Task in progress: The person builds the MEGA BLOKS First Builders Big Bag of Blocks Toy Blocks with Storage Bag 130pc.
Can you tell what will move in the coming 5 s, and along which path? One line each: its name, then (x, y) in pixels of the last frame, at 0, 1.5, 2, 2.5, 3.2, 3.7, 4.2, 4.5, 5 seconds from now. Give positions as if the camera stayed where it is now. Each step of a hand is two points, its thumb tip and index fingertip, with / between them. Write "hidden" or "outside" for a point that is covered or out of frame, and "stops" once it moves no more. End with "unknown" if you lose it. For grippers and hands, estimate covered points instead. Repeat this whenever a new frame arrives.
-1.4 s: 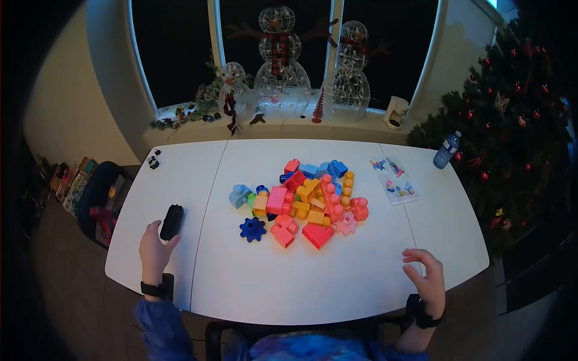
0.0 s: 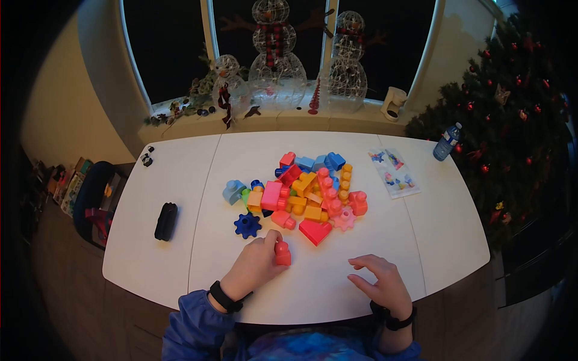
pink single-stud block: (283, 254) (286, 265) (289, 265) stops
pink single-stud block: (284, 219) (281, 222) (307, 266) stops
pink single-stud block: (287, 160) (287, 160) (287, 160) (287, 160) (286, 160) (288, 129) (336, 243) (323, 265) (319, 265)
left hand: (286, 266)/(277, 243) (289, 274)/(283, 260) (290, 273)/(286, 260) (288, 279)/(281, 248) (267, 265)/(261, 255) (259, 265)/(253, 255) (285, 275)/(281, 250) (298, 277)/(297, 256) (300, 276)/(296, 256)
right hand: (349, 278)/(352, 263) (287, 227)/(287, 213) (311, 273)/(307, 262) (311, 258)/(312, 233) (291, 156)/(286, 155) (294, 140)/(294, 123) (339, 254)/(335, 235) (322, 273)/(320, 259) (317, 274)/(316, 255)

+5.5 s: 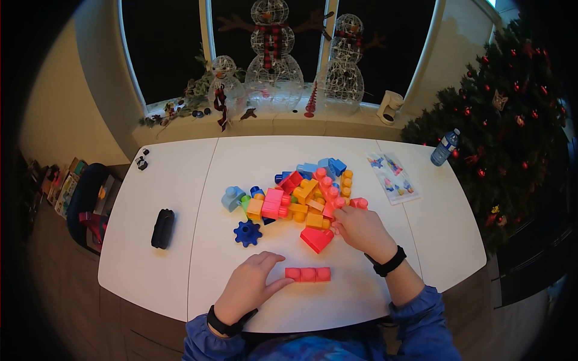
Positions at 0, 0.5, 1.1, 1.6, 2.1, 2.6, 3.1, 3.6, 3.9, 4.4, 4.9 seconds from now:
pink single-stud block: hidden hidden (357, 250) (337, 275) (337, 270) stops
red sloped block: (316, 239) (316, 239) (316, 239) (316, 239) (316, 239) (322, 247) (324, 244) (275, 262) (271, 285) (281, 287) (289, 284)
left hand: (290, 280)/(281, 261) (290, 280)/(281, 262) (299, 286)/(295, 262) (299, 284)/(297, 268) (302, 280)/(300, 265) (316, 253)/(332, 236) (316, 248)/(338, 233) (277, 279)/(286, 240) (274, 299)/(278, 274) (278, 301)/(276, 280) (295, 295)/(297, 261)
right hand: (336, 227)/(337, 217) (334, 221)/(326, 210) (357, 261)/(355, 241) (336, 284)/(334, 271) (330, 278)/(330, 265) (341, 280)/(342, 257) (345, 282)/(346, 260) (347, 281)/(349, 260) (346, 281)/(349, 260) (345, 282)/(346, 260) (334, 279)/(333, 261)

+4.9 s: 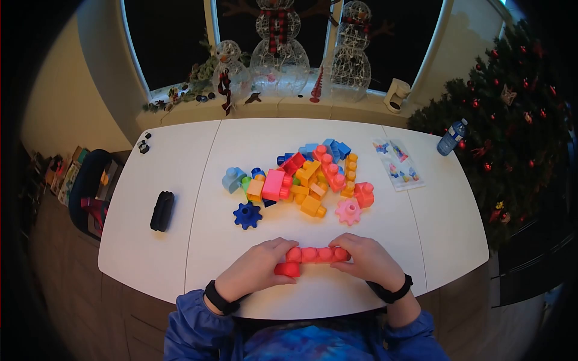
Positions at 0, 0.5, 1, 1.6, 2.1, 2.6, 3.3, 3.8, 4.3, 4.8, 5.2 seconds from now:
red two-stud block: (276, 185) (276, 185) (279, 186) (314, 254) (319, 267) (318, 263) stops
red sloped block: (293, 163) (293, 163) (293, 163) (293, 163) (293, 163) (293, 163) (293, 165) (296, 163) (331, 225) (348, 244) (351, 265)
left hand: (294, 281)/(297, 245) (294, 251)/(293, 205) (275, 203)/(283, 169) (311, 285)/(315, 228) (298, 276)/(302, 240) (298, 273)/(301, 237) (286, 183)/(283, 168) (285, 174)/(283, 164) (310, 242)/(320, 226) (309, 264)/(307, 226) (297, 279)/(297, 237)
right hand: (334, 265)/(334, 247) (333, 260)/(334, 232) (335, 263)/(339, 227) (334, 260)/(332, 241) (325, 275)/(332, 263) (323, 270)/(330, 251) (344, 251)/(351, 240) (344, 249)/(352, 239) (348, 232)/(345, 212) (355, 256)/(356, 231) (359, 274)/(357, 259)

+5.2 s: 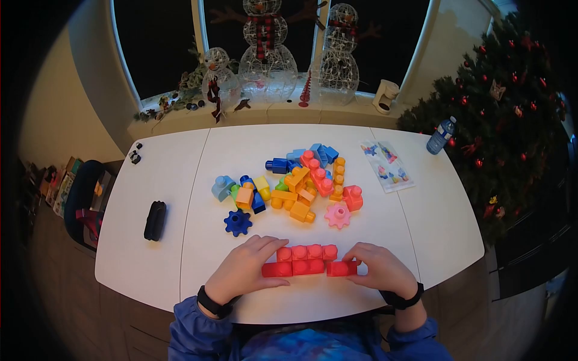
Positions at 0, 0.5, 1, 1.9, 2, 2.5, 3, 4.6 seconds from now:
long yellow four-stud block: (338, 178) (338, 178) (338, 178) (338, 178) (338, 178) (339, 173) (319, 223) (309, 248)
left hand: (287, 283)/(286, 243) (289, 281)/(289, 242) (291, 279)/(295, 245) (288, 267)/(282, 231) (283, 263)/(277, 233) (277, 266)/(271, 242) (284, 248)/(278, 211) (282, 258)/(284, 243)
right hand: (350, 277)/(347, 262) (342, 274)/(339, 245) (332, 271)/(326, 242) (340, 218)/(345, 198) (344, 189)/(351, 180) (336, 179)/(347, 175) (337, 233)/(333, 216) (337, 253)/(333, 240)

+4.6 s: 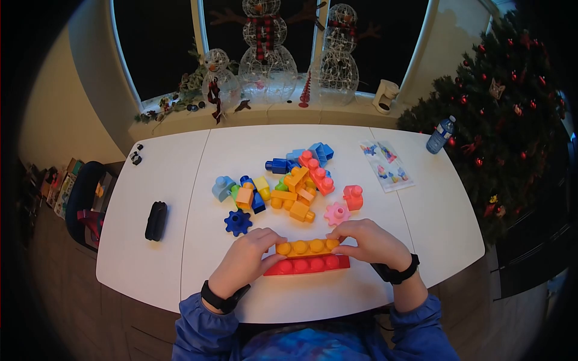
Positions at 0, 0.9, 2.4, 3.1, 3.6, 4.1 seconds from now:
long pink four-stud block: (316, 172) (316, 172) (318, 180) (309, 266) stops
left hand: (281, 258)/(283, 242) (282, 257)/(284, 242) (271, 257)/(265, 231) (282, 275)/(282, 260) (281, 274)/(281, 259) (284, 272)/(281, 248)
right hand: (336, 252)/(332, 239) (335, 252)/(331, 239) (339, 199)/(344, 191) (337, 270)/(335, 257) (335, 269)/(336, 260) (336, 270)/(339, 250)

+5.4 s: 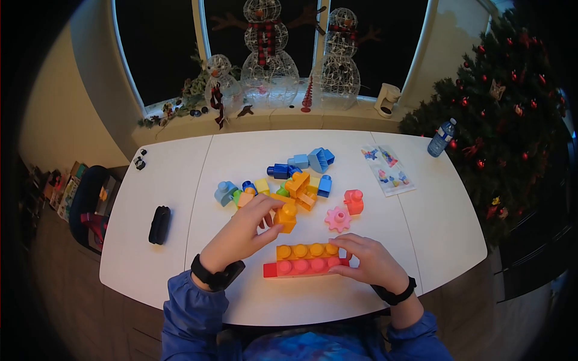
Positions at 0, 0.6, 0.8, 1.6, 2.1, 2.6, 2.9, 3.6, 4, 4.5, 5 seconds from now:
yellow single-stud block: (286, 218) (284, 249) stops
yellow two-stud block: (307, 200) (307, 200) (307, 200) (305, 203) (315, 216) (301, 258) stops
yellow two-stud block: (298, 184) (298, 184) (298, 184) (298, 184) (298, 184) (298, 184) (298, 184) (296, 201) (303, 204) (319, 249) (318, 256)
left hand: (279, 230)/(283, 210) (276, 262)/(279, 239) (285, 275)/(282, 235) unknown
right hand: (332, 270)/(332, 242) (333, 270)/(332, 243) (333, 269)/(331, 242) (311, 214)/(312, 199) (317, 235)/(318, 213) (299, 276)/(298, 247) (301, 274)/(298, 242) (297, 206)/(300, 188) (307, 206)/(307, 193) (328, 257)/(337, 241) (316, 270)/(329, 264)

